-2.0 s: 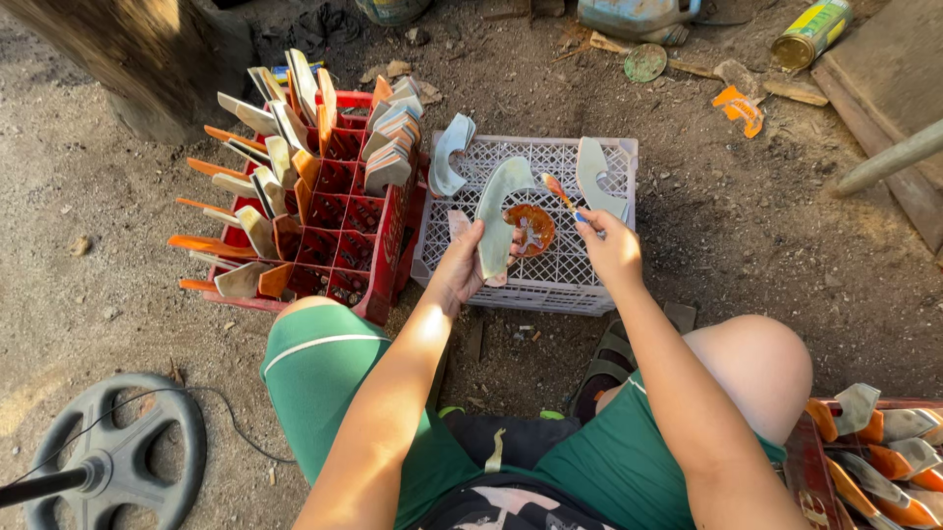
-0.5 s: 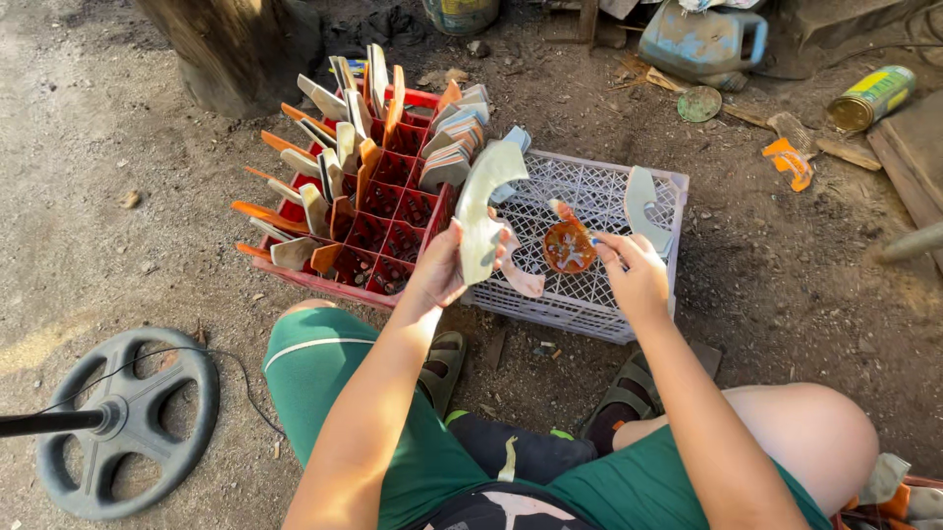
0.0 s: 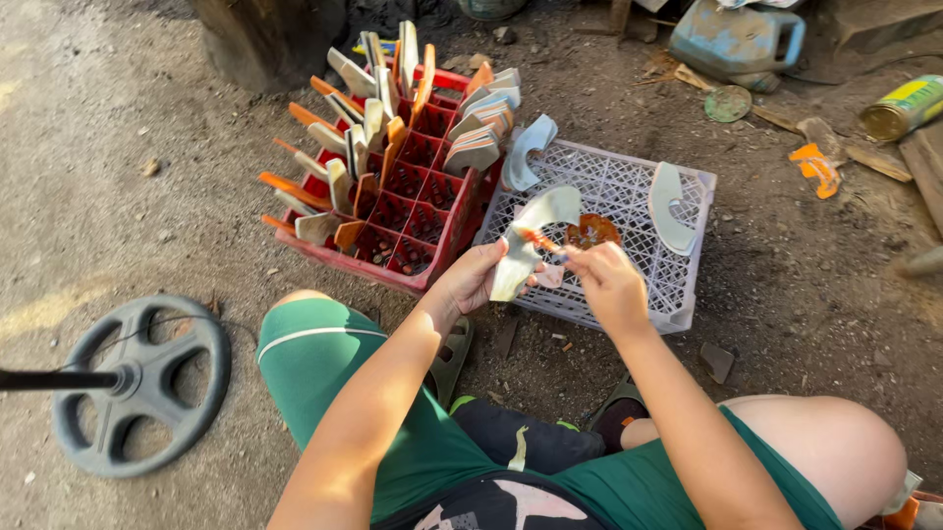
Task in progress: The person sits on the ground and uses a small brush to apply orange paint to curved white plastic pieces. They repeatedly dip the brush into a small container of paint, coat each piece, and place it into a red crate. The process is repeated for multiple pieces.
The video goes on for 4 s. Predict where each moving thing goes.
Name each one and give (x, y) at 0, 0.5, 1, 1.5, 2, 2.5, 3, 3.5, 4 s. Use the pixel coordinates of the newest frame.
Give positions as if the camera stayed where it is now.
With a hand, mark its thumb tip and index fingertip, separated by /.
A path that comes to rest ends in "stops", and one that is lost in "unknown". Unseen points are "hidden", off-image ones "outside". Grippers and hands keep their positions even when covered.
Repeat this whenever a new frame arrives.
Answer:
pale gray-green curved piece: (528, 236) (389, 173) (360, 254) (356, 268) (352, 261) (352, 263) (352, 258) (346, 252) (345, 254)
small brush with blue handle: (551, 246) (653, 242) (621, 250) (595, 246) (592, 242) (602, 248) (612, 253) (622, 259) (608, 255)
small round orange paint container: (594, 236) (594, 236) (594, 236) (594, 236) (593, 233) (602, 237) (612, 241) (621, 245) (608, 242)
left hand: (503, 236)/(533, 246) (369, 225)/(352, 203) (364, 245)/(362, 268) (359, 253)/(360, 272) (349, 244)/(356, 265) (345, 246)/(350, 266) (327, 235)/(328, 245) (301, 245)/(301, 251) (296, 259)/(275, 247)
right hand: (579, 261)/(576, 249) (669, 259)/(674, 248) (637, 272)/(640, 257) (595, 259)/(614, 225) (582, 266)/(615, 223) (783, 318)/(842, 282) (786, 349)/(840, 309) (605, 279)/(651, 234) (589, 274)/(643, 221)

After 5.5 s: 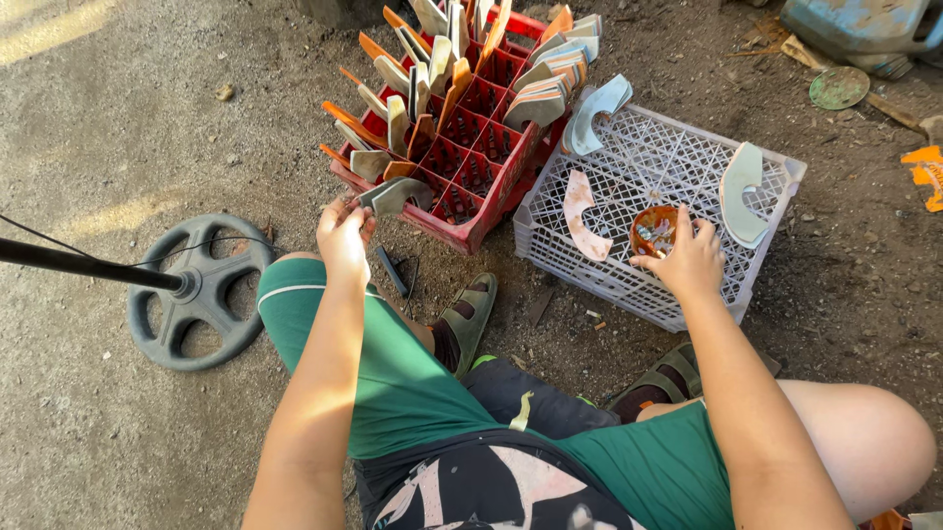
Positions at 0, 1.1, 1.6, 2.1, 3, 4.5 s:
small brush with blue handle: (653, 247) (659, 248) (674, 244) (658, 251) (718, 229) (651, 232)
pinkish-white curved piece: (578, 218) (578, 218) (578, 218) (578, 218) (575, 210) (638, 207)
left hand: (356, 209)/(349, 195) (636, 242)/(627, 228) (631, 248)/(617, 227) (620, 252)/(617, 239) (591, 234)/(556, 215) (623, 216)/(630, 198)
right hand: (629, 263)/(685, 205) (648, 266)/(697, 213) (690, 258)/(692, 247) (673, 264)/(671, 265) (745, 243)/(733, 243) (678, 252)/(680, 239)

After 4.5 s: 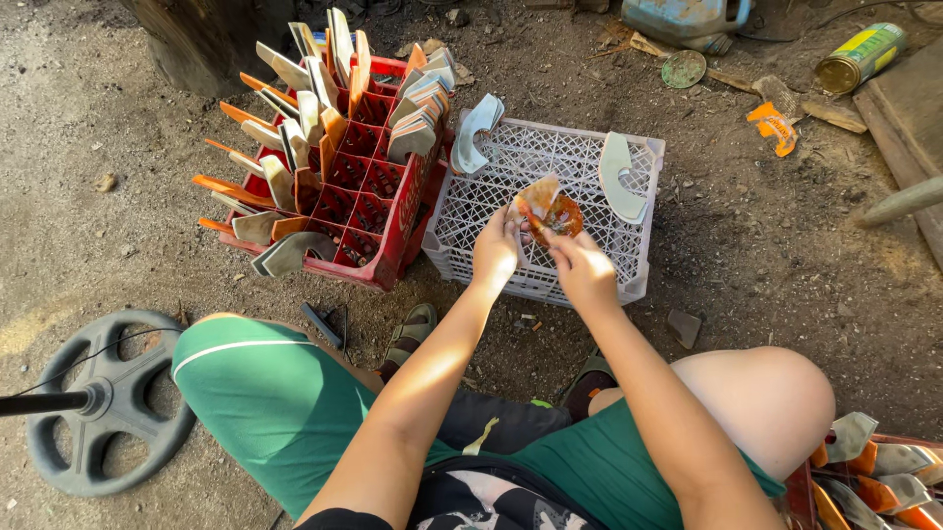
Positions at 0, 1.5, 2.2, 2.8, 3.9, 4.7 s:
small brush with blue handle: (539, 230) (610, 205) (599, 187) (588, 206) (605, 198) (543, 226)
pinkish-white curved piece: (523, 211) (508, 197) (511, 207) (517, 203) (527, 197) (534, 208)
left hand: (515, 221)/(518, 203) (498, 211)/(504, 202) (496, 217)/(507, 207) (495, 216)/(498, 205) (526, 239)/(513, 204) (514, 246)/(521, 219)
right hand: (566, 243)/(564, 231) (615, 234)/(616, 215) (606, 223)/(606, 198) (596, 230)/(597, 211) (611, 230)/(612, 206) (575, 239)/(572, 227)

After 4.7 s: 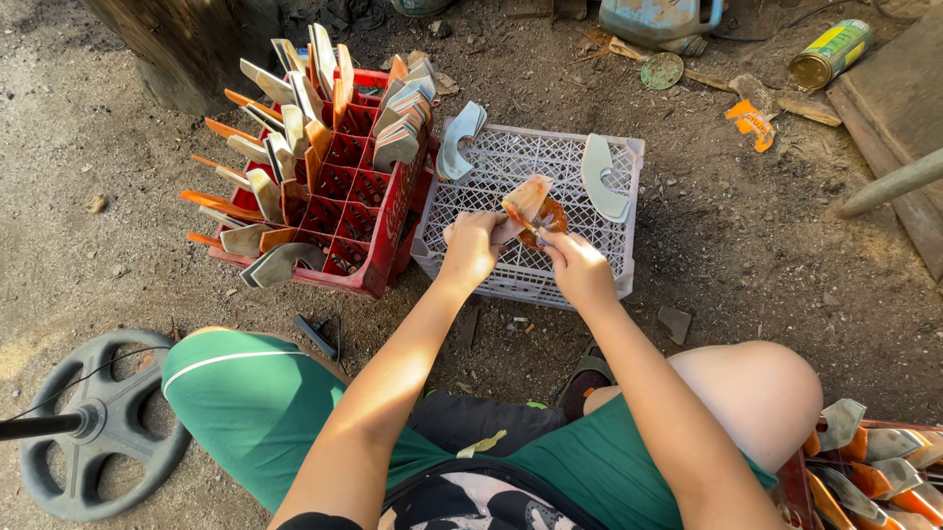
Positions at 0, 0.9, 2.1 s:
small brush with blue handle: (529, 227) (573, 205) (569, 239)
pinkish-white curved piece: (519, 209) (524, 213) (509, 188)
left hand: (501, 247)/(507, 220) (508, 250)/(496, 209) (497, 230)/(482, 183)
right hand: (560, 239)/(557, 227) (580, 229)/(580, 214) (581, 242)/(572, 236)

